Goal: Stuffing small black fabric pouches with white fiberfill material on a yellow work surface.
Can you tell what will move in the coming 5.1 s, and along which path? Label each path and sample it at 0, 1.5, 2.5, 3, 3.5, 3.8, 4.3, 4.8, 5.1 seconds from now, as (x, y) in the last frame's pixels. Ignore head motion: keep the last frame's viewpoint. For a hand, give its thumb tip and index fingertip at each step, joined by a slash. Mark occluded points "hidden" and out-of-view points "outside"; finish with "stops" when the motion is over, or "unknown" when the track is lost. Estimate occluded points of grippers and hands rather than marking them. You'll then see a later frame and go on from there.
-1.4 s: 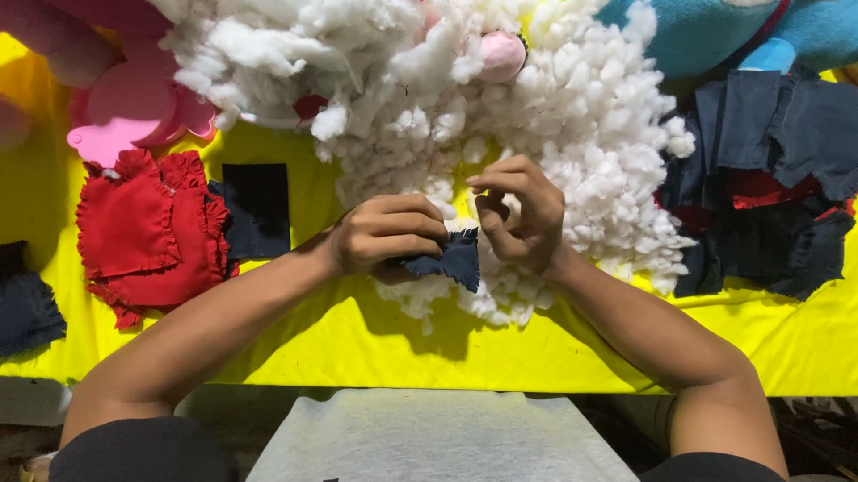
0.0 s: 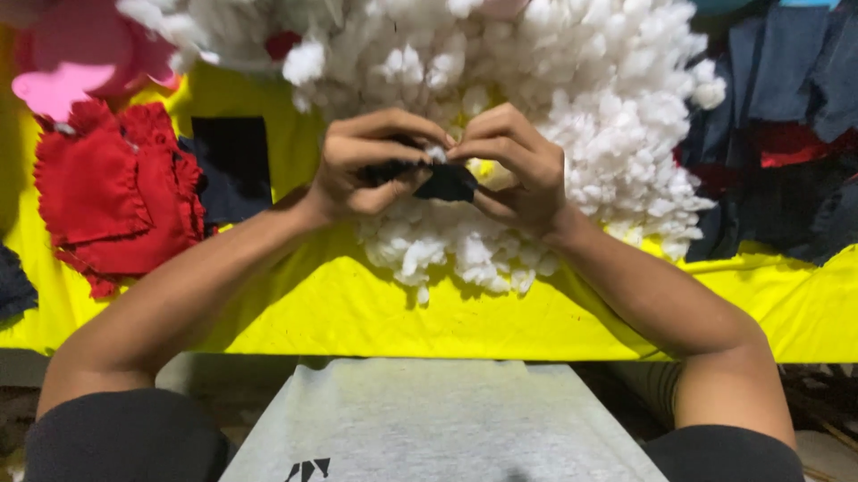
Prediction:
small dark navy fabric pouch: (436, 181) (425, 161) (435, 189) (438, 184) (438, 183) (437, 182) (436, 181) (442, 176) (448, 171)
left hand: (436, 167)/(428, 170) (348, 128)/(340, 148) (453, 193)/(460, 188) (444, 171)/(447, 169) (454, 184)/(459, 178) (454, 178)/(462, 176) (453, 170)/(460, 170) stops
right hand: (448, 170)/(452, 153) (474, 144)/(462, 142) (465, 186)/(460, 191) (475, 224)/(468, 198) (473, 195)/(474, 204) (463, 198)/(459, 198) (460, 198)/(455, 162) (452, 191)/(496, 174) (454, 185)/(461, 194)

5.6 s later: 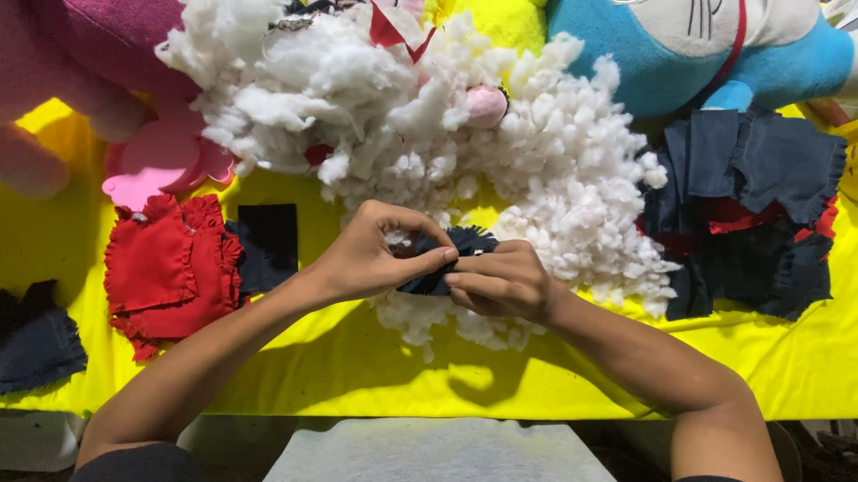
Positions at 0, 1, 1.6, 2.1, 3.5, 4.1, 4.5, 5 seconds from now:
small dark navy fabric pouch: (446, 257) (462, 243) (448, 235) (440, 229) (453, 209) (450, 207) (446, 208) (456, 213)
small white fiberfill tuft: hidden hidden hidden hidden hidden (461, 238) (473, 207) hidden
left hand: (454, 249)/(457, 252) (444, 255)/(404, 249) (436, 229)/(384, 249) (428, 229)/(384, 245) (436, 244)/(442, 249) (425, 217)/(420, 231) (421, 223)/(431, 242) (431, 228)/(449, 235)
right hand: (451, 282)/(446, 283) (463, 263)/(464, 258) (459, 250)/(455, 255) (467, 271)/(462, 254) (442, 255)/(456, 254) (464, 235)/(468, 234) (484, 210)/(480, 202) (461, 221)/(456, 222)

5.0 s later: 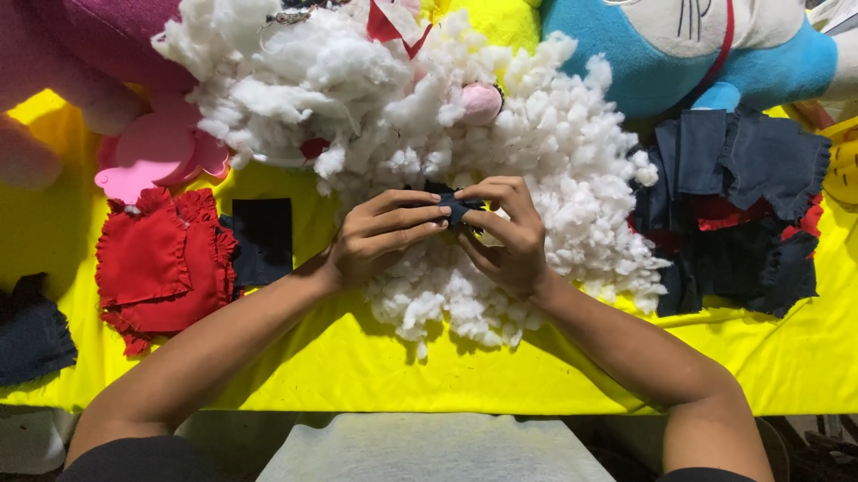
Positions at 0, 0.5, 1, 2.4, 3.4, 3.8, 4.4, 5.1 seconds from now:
small dark navy fabric pouch: (452, 208) (456, 213) (456, 217) (446, 214) (443, 225) (438, 206) (420, 156) (447, 182)
left hand: (427, 222)/(445, 228) (416, 236)/(443, 221) (431, 221)/(444, 223) (430, 226)/(450, 212) (440, 232)/(443, 236) (434, 218)/(435, 223) (421, 206)/(403, 156) (429, 216)/(436, 188)
right hand: (456, 216)/(451, 217) (449, 230)/(445, 221) (448, 221)/(450, 226) (456, 222)/(461, 229) (447, 242)/(464, 237) (463, 222)/(465, 199) (456, 218)/(461, 212) (491, 214)/(495, 215)

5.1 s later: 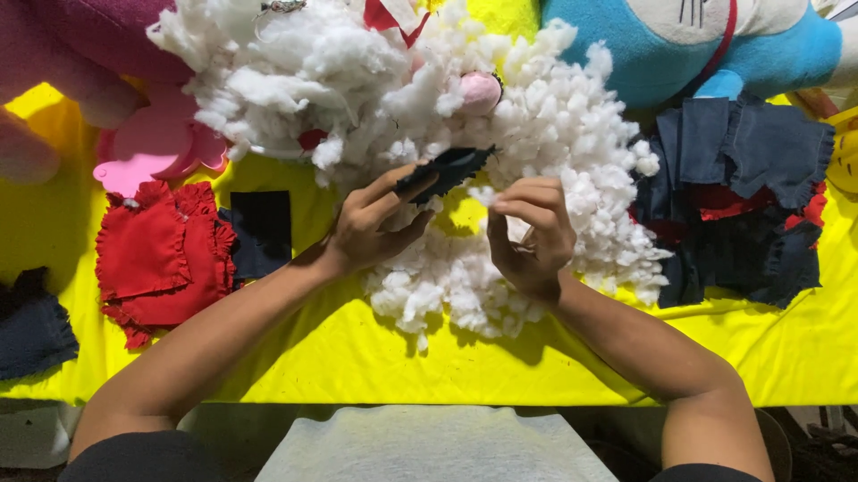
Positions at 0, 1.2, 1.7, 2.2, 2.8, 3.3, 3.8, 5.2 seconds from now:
small dark navy fabric pouch: (445, 173) (441, 208) (440, 210) (437, 210) (438, 210) (438, 210) (438, 209) (430, 244)
small white fiberfill tuft: hidden (467, 196) hidden hidden (462, 210) (458, 204) (451, 207) (441, 220)
left hand: (427, 207)/(434, 178) (432, 214)/(430, 227) (431, 217)/(430, 229) (436, 214)/(439, 225) (433, 216)/(440, 224) (425, 209)/(434, 200) (425, 210)/(434, 200) (429, 222)/(438, 234)
right hand: (490, 204)/(494, 205) (477, 196)/(476, 203) (467, 204)/(460, 188) (461, 211)/(456, 191) (456, 207)/(464, 196) (458, 208)/(465, 206) (445, 218)/(454, 207) (446, 218)/(441, 219)

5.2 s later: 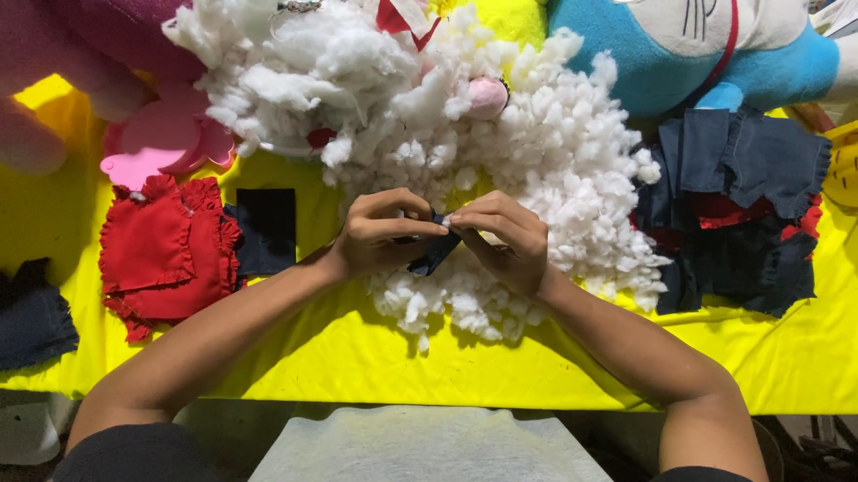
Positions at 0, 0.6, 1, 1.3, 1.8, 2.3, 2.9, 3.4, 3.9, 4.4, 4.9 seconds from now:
small dark navy fabric pouch: (434, 245) (431, 242) (430, 242) (429, 242) (427, 239) (428, 239) (431, 244) (431, 243) (429, 245) (432, 235) (435, 210)
left hand: (434, 224)/(443, 235) (432, 221)/(439, 230) (434, 219)/(438, 230) (431, 220)/(435, 233) (431, 213)/(437, 224) (431, 214)/(438, 225) (436, 222)/(439, 231) (432, 219)/(439, 233) (435, 220)/(441, 231) (431, 213)/(441, 209) (425, 211)/(428, 190)
right hand: (451, 219)/(447, 221) (457, 220)/(447, 222) (458, 230)/(452, 228) (455, 230)/(450, 226) (452, 229)/(447, 232) (450, 232)/(450, 219) (448, 249)/(444, 221) (441, 246)/(450, 239) (431, 256)/(448, 243) (448, 254)/(456, 246) (464, 228)/(461, 231)

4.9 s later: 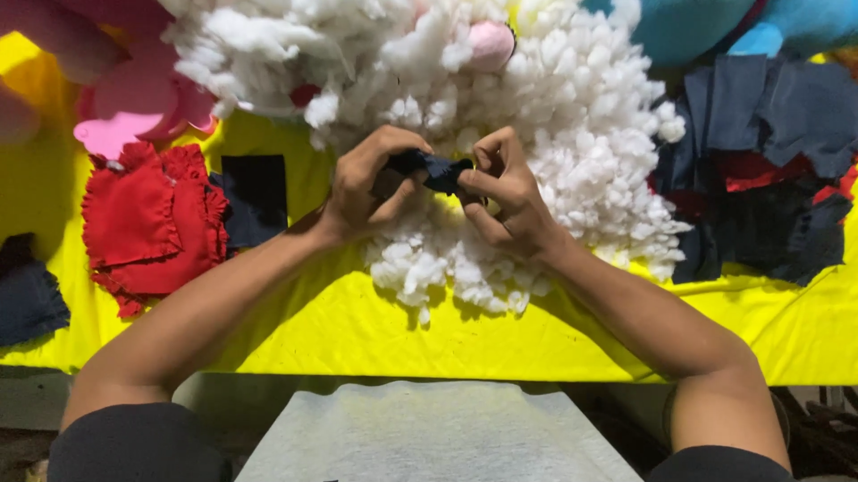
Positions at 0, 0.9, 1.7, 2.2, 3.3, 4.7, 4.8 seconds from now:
small dark navy fabric pouch: (434, 171) (433, 170) (434, 172) (440, 178) (429, 182) (430, 195) (430, 193)
left hand: (423, 172)/(426, 149) (421, 166)/(423, 153) (429, 176)/(427, 164) (434, 175)/(430, 168) (438, 187)/(438, 170) (431, 193)/(448, 197) (434, 190)/(451, 196)
right hand: (466, 191)/(464, 195) (471, 165)/(476, 162) (475, 177)/(490, 165) (483, 180)/(489, 160) (451, 187)/(457, 180) (453, 204)/(457, 201) (458, 205)/(464, 197)

